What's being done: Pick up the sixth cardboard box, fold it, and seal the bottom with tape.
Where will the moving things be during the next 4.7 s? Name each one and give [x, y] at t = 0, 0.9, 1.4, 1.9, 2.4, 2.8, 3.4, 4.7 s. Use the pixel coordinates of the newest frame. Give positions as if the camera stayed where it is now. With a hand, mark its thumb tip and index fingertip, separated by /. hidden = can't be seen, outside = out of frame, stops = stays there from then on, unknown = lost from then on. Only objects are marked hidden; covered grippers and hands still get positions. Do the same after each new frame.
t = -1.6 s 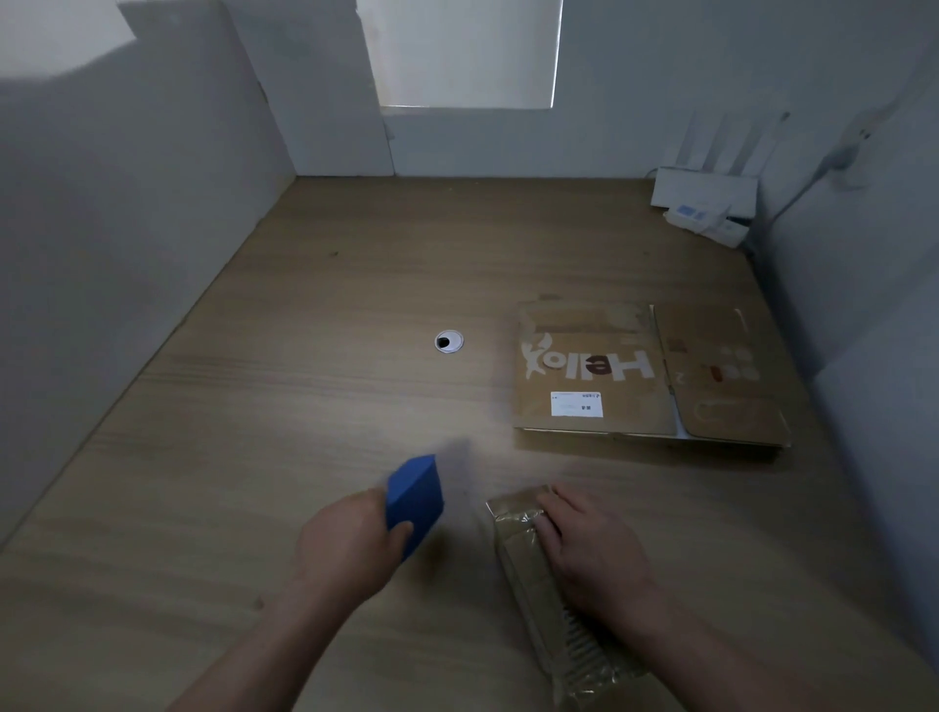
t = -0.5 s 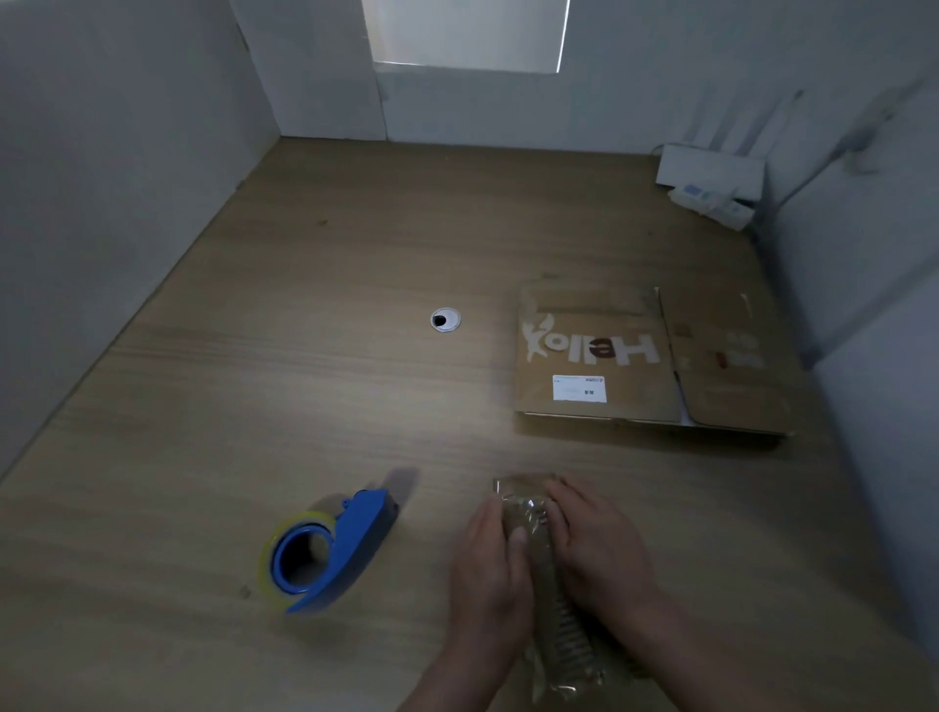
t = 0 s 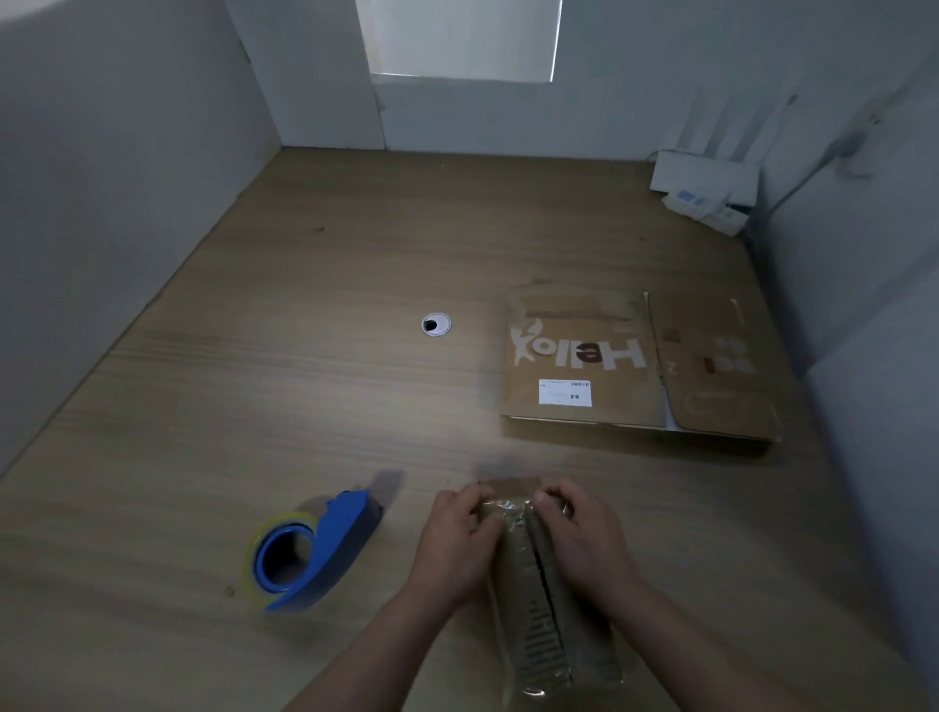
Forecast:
small narrow brown cardboard box: [543, 590] [528, 584] [517, 575] [528, 582] [525, 558] [540, 573] [530, 607] [530, 606]
left hand: [501, 515]/[507, 499] [506, 491]/[512, 488] [513, 574]/[487, 499] [536, 622]/[496, 500] [521, 549]/[472, 450] [505, 513]/[433, 478] [507, 532]/[483, 497] [475, 511]/[482, 500]
right hand: [537, 497]/[535, 508] [551, 480]/[555, 520] [530, 523]/[563, 474] [508, 568]/[550, 494] [589, 493]/[598, 533] [596, 555]/[635, 506] [543, 552]/[544, 498] [507, 529]/[513, 499]

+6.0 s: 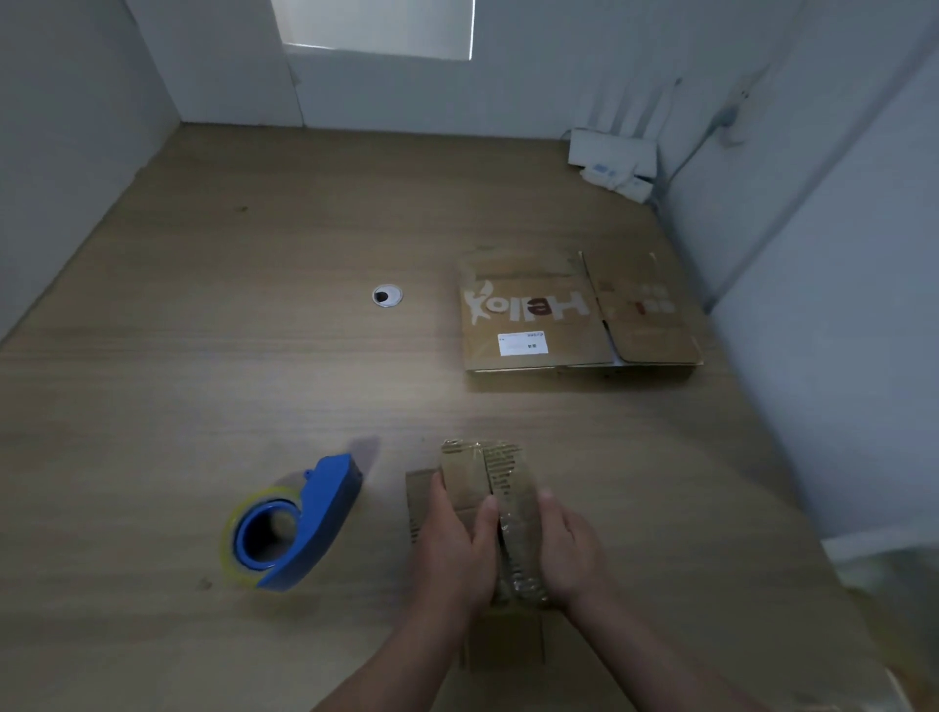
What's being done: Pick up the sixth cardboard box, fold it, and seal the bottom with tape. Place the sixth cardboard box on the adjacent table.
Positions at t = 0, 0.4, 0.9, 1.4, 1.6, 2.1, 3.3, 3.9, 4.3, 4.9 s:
small narrow brown cardboard box: [491, 536] [561, 478] [573, 588] outside outside hidden hidden hidden hidden hidden
left hand: [490, 493]/[457, 468] [466, 420]/[504, 472] [544, 626]/[544, 592] outside/[453, 642] outside unknown
right hand: [543, 482]/[510, 510] [657, 455]/[587, 475] [570, 592]/[583, 547] [561, 614]/[518, 558] outside/[420, 640] unknown

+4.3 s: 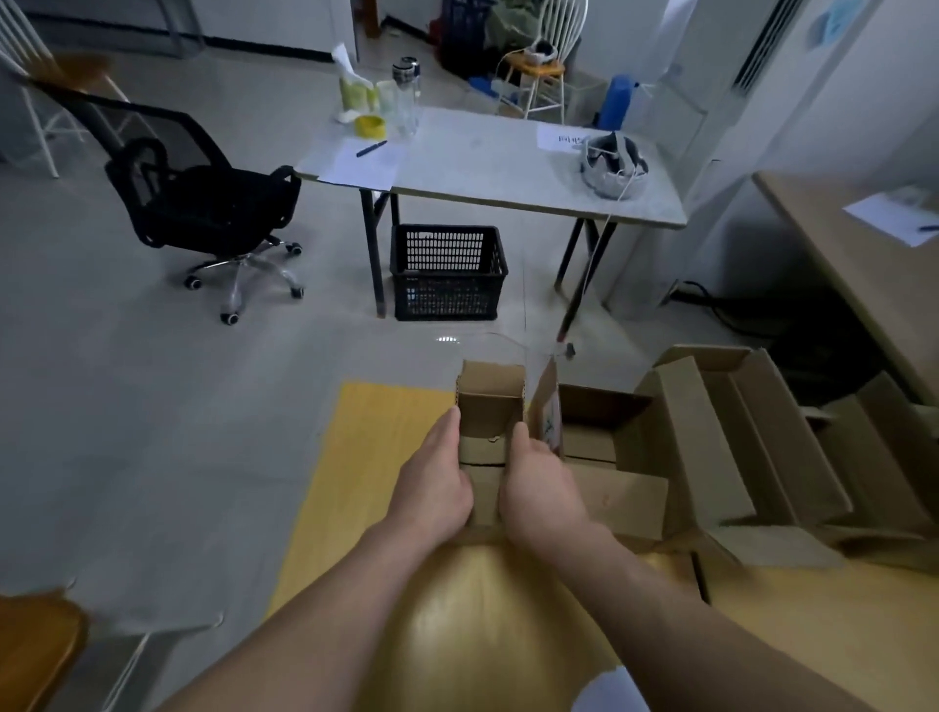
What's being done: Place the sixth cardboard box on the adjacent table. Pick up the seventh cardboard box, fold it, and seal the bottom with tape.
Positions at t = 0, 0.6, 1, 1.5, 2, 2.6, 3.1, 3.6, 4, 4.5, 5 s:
small narrow brown cardboard box: [487, 448] [498, 434] [530, 464] [757, 689] [757, 689] hidden hidden hidden hidden hidden hidden
left hand: [452, 465]/[448, 400] [476, 441]/[467, 383] [510, 462]/[497, 399] outside outside unknown
right hand: [512, 473]/[517, 418] [528, 461]/[528, 426] [555, 484]/[550, 445] outside outside unknown

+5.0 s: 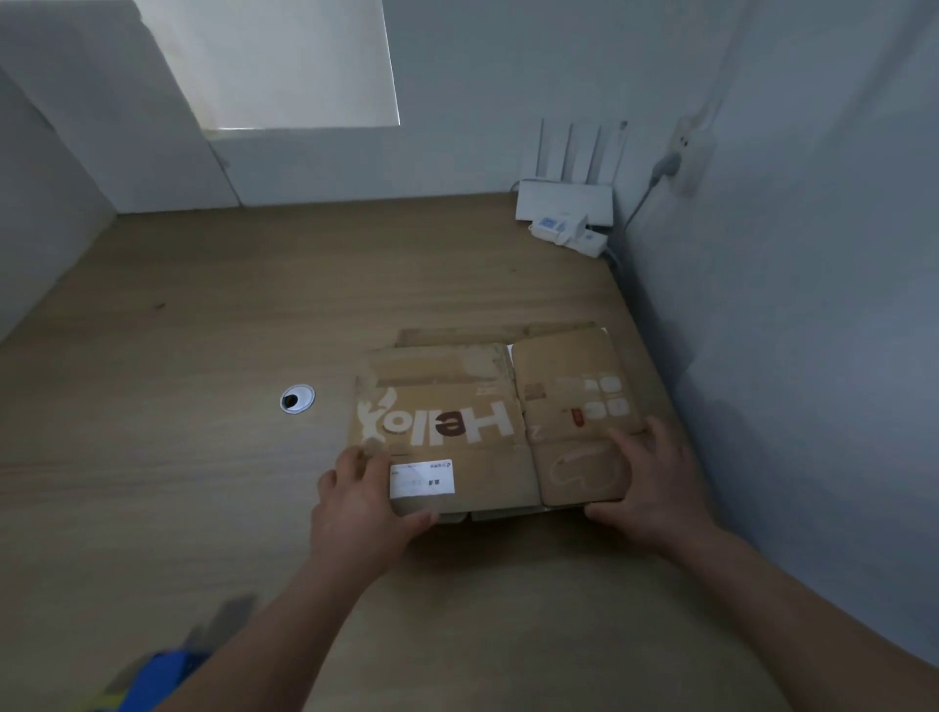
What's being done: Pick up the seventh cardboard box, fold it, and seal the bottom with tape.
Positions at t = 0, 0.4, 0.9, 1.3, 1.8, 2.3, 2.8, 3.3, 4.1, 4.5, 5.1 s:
cardboard box with Hello print and white interior: [496, 426] [489, 487] [481, 493] [450, 556] outside outside outside outside outside outside outside
left hand: [434, 513]/[390, 454] [399, 580]/[365, 535] [301, 541]/[323, 531] [204, 476]/[198, 529] [220, 678]/[188, 676] outside outside outside outside outside outside
right hand: [580, 508]/[612, 423] [584, 595]/[618, 511] [596, 579]/[631, 499] [664, 527]/[683, 568] outside outside outside outside/[618, 591] outside/[553, 633] [551, 687]/[544, 637] [542, 695]/[535, 676]

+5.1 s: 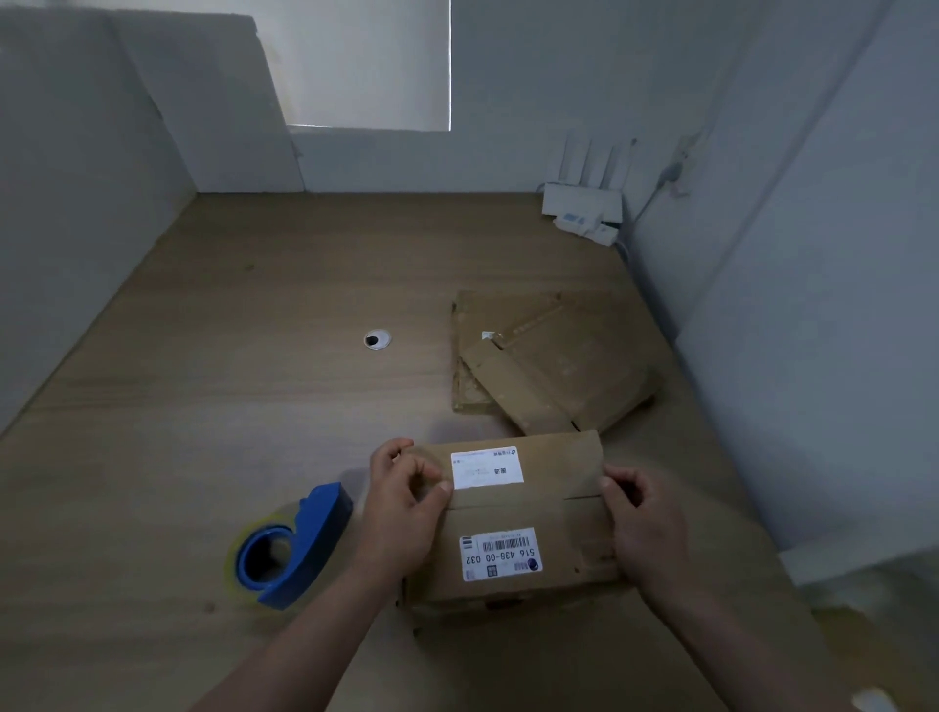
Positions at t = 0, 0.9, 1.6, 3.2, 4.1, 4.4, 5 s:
cardboard box with Hello print and white interior: [511, 524] [515, 529] [512, 525] [512, 555] [546, 501] [533, 518] [545, 511]
left hand: [447, 483]/[438, 485] [446, 473]/[445, 485] [444, 476]/[423, 474] [429, 427]/[444, 463] [494, 474]/[478, 470] [501, 503]/[491, 484] [469, 518]/[464, 494]
right hand: [606, 477]/[601, 468] [591, 480]/[591, 449] [596, 466]/[584, 483] [569, 426]/[562, 472] [610, 500]/[621, 465] [564, 528]/[554, 519] [608, 509]/[609, 474]

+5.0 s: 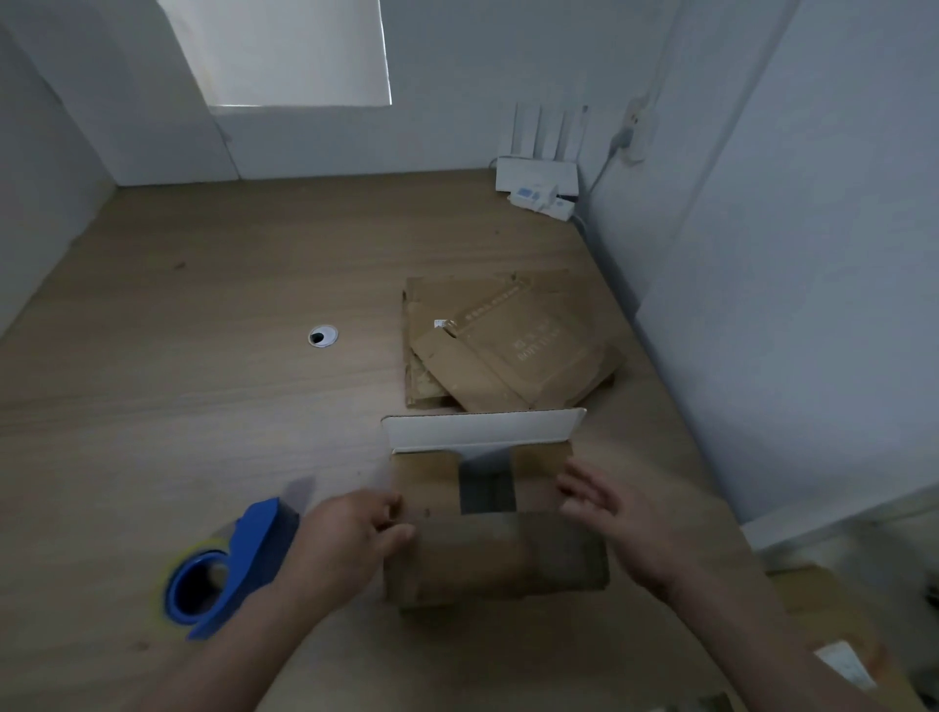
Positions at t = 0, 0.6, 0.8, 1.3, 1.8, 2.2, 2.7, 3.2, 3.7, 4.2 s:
blue tape dispenser: [229, 571] [229, 571] [229, 571] [229, 571] [229, 571] [229, 571] [229, 571] [227, 568] [289, 502] [422, 509]
cardboard box with Hello print and white interior: [493, 514] [491, 524] [487, 524] [472, 518] [471, 509] [468, 511] [457, 513] [458, 516] [462, 512] [486, 512]
left hand: [411, 528]/[408, 501] [434, 532]/[433, 522] [444, 514]/[411, 463] [471, 599]/[451, 482] [476, 587]/[444, 456] [473, 588]/[442, 457] [466, 577]/[440, 458] [270, 651]/[227, 596] [292, 559]/[282, 503] [413, 583]/[424, 519]
right hand: [555, 508]/[562, 466] [551, 542]/[565, 466] [548, 546]/[552, 484] [514, 497]/[537, 483] [502, 500]/[522, 449] [487, 519]/[496, 474] [482, 500]/[495, 490] [481, 504]/[501, 484] [488, 510]/[499, 487] [528, 490]/[508, 444]

